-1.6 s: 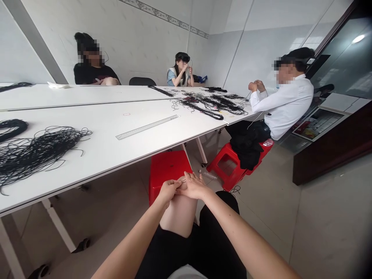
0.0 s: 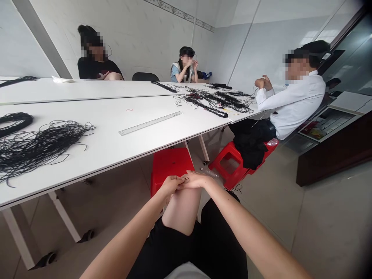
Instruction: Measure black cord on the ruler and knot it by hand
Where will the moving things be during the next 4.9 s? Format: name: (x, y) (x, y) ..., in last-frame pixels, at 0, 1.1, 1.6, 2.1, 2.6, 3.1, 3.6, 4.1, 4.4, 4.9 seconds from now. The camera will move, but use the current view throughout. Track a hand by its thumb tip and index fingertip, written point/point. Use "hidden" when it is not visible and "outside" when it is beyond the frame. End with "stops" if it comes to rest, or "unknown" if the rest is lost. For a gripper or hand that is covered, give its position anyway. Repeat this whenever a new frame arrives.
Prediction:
black braided cord: (184, 180) (182, 180) (170, 187) (149, 195) (135, 208) (177, 178) (178, 178) (175, 181) (186, 183) (181, 190)
left hand: (186, 179)/(181, 183) (184, 177)/(179, 186) (165, 188)/(163, 197) (143, 197)/(141, 200) (132, 201)/(132, 211) (182, 179)/(180, 180) (182, 177)/(177, 181) (185, 175)/(180, 179) (186, 182)/(180, 187) (182, 188)/(177, 194)

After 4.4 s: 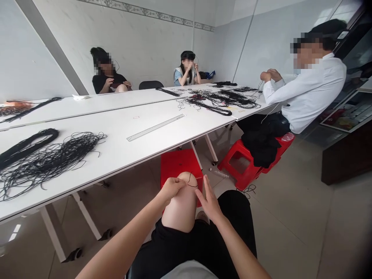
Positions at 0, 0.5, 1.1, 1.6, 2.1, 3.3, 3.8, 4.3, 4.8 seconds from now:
black braided cord: (188, 184) (184, 190) (184, 185) (183, 181) (182, 179) (180, 180) (180, 179) stops
left hand: (189, 183)/(183, 188) (185, 189)/(180, 195) (184, 182)/(179, 188) (183, 179)/(177, 185) (183, 178)/(179, 184) (184, 178)/(181, 181) (183, 177)/(181, 180) (182, 175)/(180, 178) (180, 171)/(177, 183)
right hand: (195, 191)/(204, 175) (178, 205)/(188, 182) (176, 195)/(188, 174) (176, 188)/(186, 169) (175, 185)/(186, 168) (174, 184)/(183, 171) (174, 185)/(182, 174) (173, 185)/(182, 170) (174, 185)/(183, 168)

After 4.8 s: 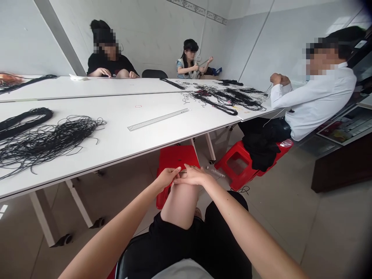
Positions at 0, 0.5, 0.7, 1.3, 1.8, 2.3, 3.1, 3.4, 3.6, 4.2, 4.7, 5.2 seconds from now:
black braided cord: (181, 172) (173, 176) (175, 175) (182, 177) (189, 181) (187, 179) (187, 176) (187, 175) stops
left hand: (182, 167)/(178, 179) (172, 173)/(170, 183) (179, 168)/(178, 178) (191, 174)/(188, 176) (191, 180)/(187, 185) (188, 178)/(184, 183) (188, 174)/(182, 179) (187, 173)/(182, 178) stops
right hand: (175, 181)/(184, 163) (175, 181)/(183, 163) (175, 182)/(183, 163) (174, 182)/(186, 159) (189, 195)/(196, 177) (179, 194)/(191, 173) (180, 187)/(191, 168) unknown

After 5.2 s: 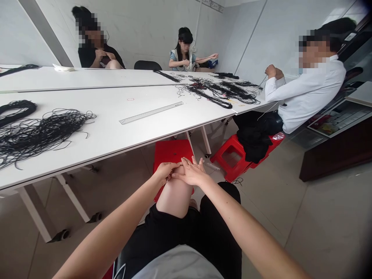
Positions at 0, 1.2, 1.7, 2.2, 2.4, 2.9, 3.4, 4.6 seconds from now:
black braided cord: (179, 166) (178, 165) (180, 168) (188, 166) (188, 168) (181, 167) (173, 169) (128, 116)
left hand: (180, 164)/(177, 168) (182, 165)/(179, 167) (186, 165)/(183, 168) (188, 165)/(188, 169) (189, 166)/(190, 170) (177, 169)/(178, 172) (158, 170)/(158, 182) (117, 117)/(118, 122)
right hand: (173, 172)/(181, 158) (174, 172)/(182, 158) (175, 174)/(182, 157) (190, 166)/(187, 166) (191, 167)/(187, 167) (204, 158)/(200, 161) (227, 149)/(225, 151) (173, 109)/(173, 113)

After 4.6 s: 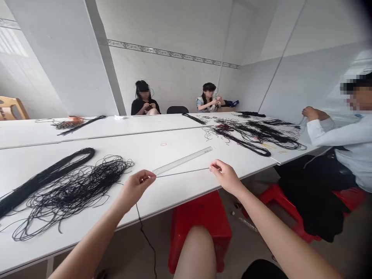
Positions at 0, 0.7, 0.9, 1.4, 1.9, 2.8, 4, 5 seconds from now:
black braided cord: (166, 175) (154, 169) (155, 169) (156, 169) (156, 169) (173, 169) (216, 184) (233, 199)
left hand: (156, 178)/(155, 180) (148, 171)/(149, 173) (148, 171)/(150, 172) (149, 170)/(149, 172) (149, 171)/(148, 172) (166, 175)/(167, 177) (200, 197)/(204, 217) (203, 207)/(209, 229)
right hand: (211, 167)/(210, 171) (186, 155)/(187, 157) (186, 155)/(187, 157) (186, 156)/(187, 157) (187, 156)/(187, 157) (192, 152)/(191, 156) (259, 146)/(257, 150) (246, 153)/(242, 156)

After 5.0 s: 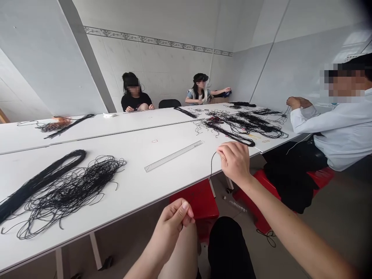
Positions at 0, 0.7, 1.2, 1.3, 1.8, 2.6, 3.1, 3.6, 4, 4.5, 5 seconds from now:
black braided cord: (209, 190) (197, 195) (195, 193) (199, 196) (196, 199) (195, 206) (193, 203) (190, 188) (192, 189) (178, 193) (153, 167)
left hand: (183, 198)/(187, 215) (181, 207)/(183, 205) (182, 202)/(182, 204) (183, 200)/(184, 202) (188, 203)/(192, 201) (190, 205)/(192, 210) (190, 199)/(189, 208) (175, 198)/(173, 209) (174, 197)/(174, 206) (165, 197)/(165, 209) (146, 170)/(145, 173)
right hand: (223, 149)/(220, 152) (253, 145)/(251, 146) (246, 151)/(245, 152) (238, 158)/(236, 160) (201, 196)/(198, 202) (201, 202)/(200, 208) (201, 197)/(199, 202) (242, 161)/(239, 163) (238, 159)/(235, 162) (223, 170)/(220, 175) (191, 153)/(191, 156)

